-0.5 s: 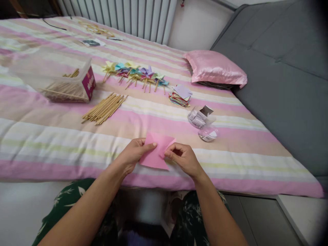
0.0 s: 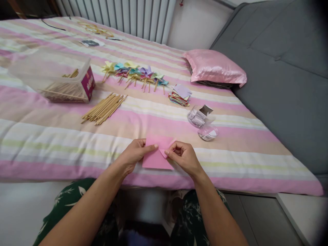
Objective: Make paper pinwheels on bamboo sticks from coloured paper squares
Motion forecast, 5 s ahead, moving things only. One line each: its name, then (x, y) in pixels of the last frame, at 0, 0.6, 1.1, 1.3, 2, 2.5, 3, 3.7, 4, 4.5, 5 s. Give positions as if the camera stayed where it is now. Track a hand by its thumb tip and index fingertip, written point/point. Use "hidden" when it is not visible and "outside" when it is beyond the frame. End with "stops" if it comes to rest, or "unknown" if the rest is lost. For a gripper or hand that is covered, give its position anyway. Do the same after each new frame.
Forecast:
pink paper square: (159, 151) (159, 152) (160, 152) (159, 149) (163, 146) (163, 156) (162, 156) (160, 153) (152, 142) (155, 147) (157, 147)
left hand: (162, 147)/(163, 146) (162, 151)/(161, 147) (163, 152)/(161, 147) (162, 147)/(160, 143) (164, 146)/(163, 145) (164, 153)/(162, 156) (164, 154)/(163, 155) (161, 150)/(160, 149) (152, 139)/(152, 137) (157, 146)/(158, 146) (160, 146)/(161, 146)
right hand: (165, 151)/(169, 155) (164, 152)/(169, 155) (164, 152)/(169, 153) (163, 151)/(173, 133) (168, 146)/(167, 146) (166, 153)/(165, 154) (164, 154)/(168, 155) (170, 145)/(170, 141) (176, 146)/(176, 141) (161, 157)/(161, 155) (164, 148)/(165, 152)

